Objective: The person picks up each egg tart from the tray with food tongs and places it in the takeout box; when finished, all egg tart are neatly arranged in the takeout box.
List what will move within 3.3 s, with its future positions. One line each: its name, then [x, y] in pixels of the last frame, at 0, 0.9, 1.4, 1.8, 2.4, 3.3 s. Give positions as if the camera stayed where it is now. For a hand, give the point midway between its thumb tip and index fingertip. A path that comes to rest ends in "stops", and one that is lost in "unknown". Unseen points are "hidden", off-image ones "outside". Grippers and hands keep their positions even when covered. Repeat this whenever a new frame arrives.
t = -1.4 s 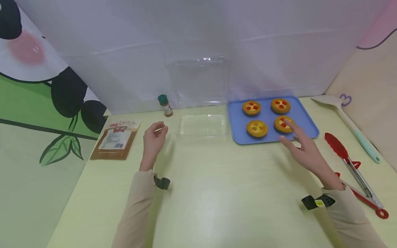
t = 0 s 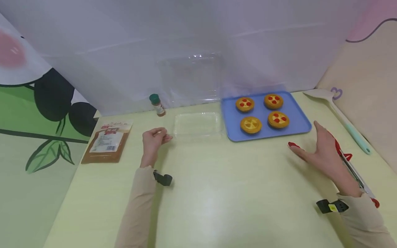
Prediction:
red and steel food tongs: [345, 160] [331, 161] [325, 144] [317, 125] [303, 113] hidden
right hand: [299, 134] [328, 173] [318, 157] [311, 137] [296, 123] unknown

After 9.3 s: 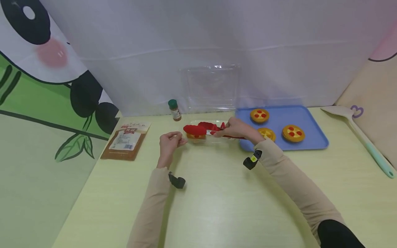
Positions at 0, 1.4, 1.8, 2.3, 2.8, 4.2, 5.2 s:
red and steel food tongs: [212, 130] [251, 134] [264, 134] [283, 135] [298, 139] [318, 147] [316, 147]
right hand: [218, 135] [249, 137] [263, 136] [281, 138] [296, 141] [318, 159] [312, 152]

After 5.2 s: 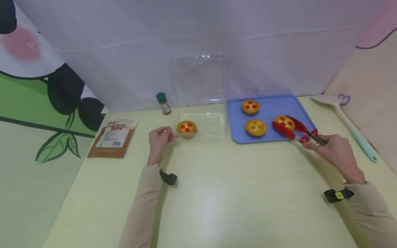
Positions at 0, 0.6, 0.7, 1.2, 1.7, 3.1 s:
red and steel food tongs: [306, 137] [303, 133] [300, 133] [281, 134] [260, 132] hidden
egg tart with red toppings: [284, 123] [279, 115] [277, 115] [257, 119] [238, 119] hidden
right hand: [302, 142] [301, 136] [298, 136] [280, 137] [261, 136] unknown

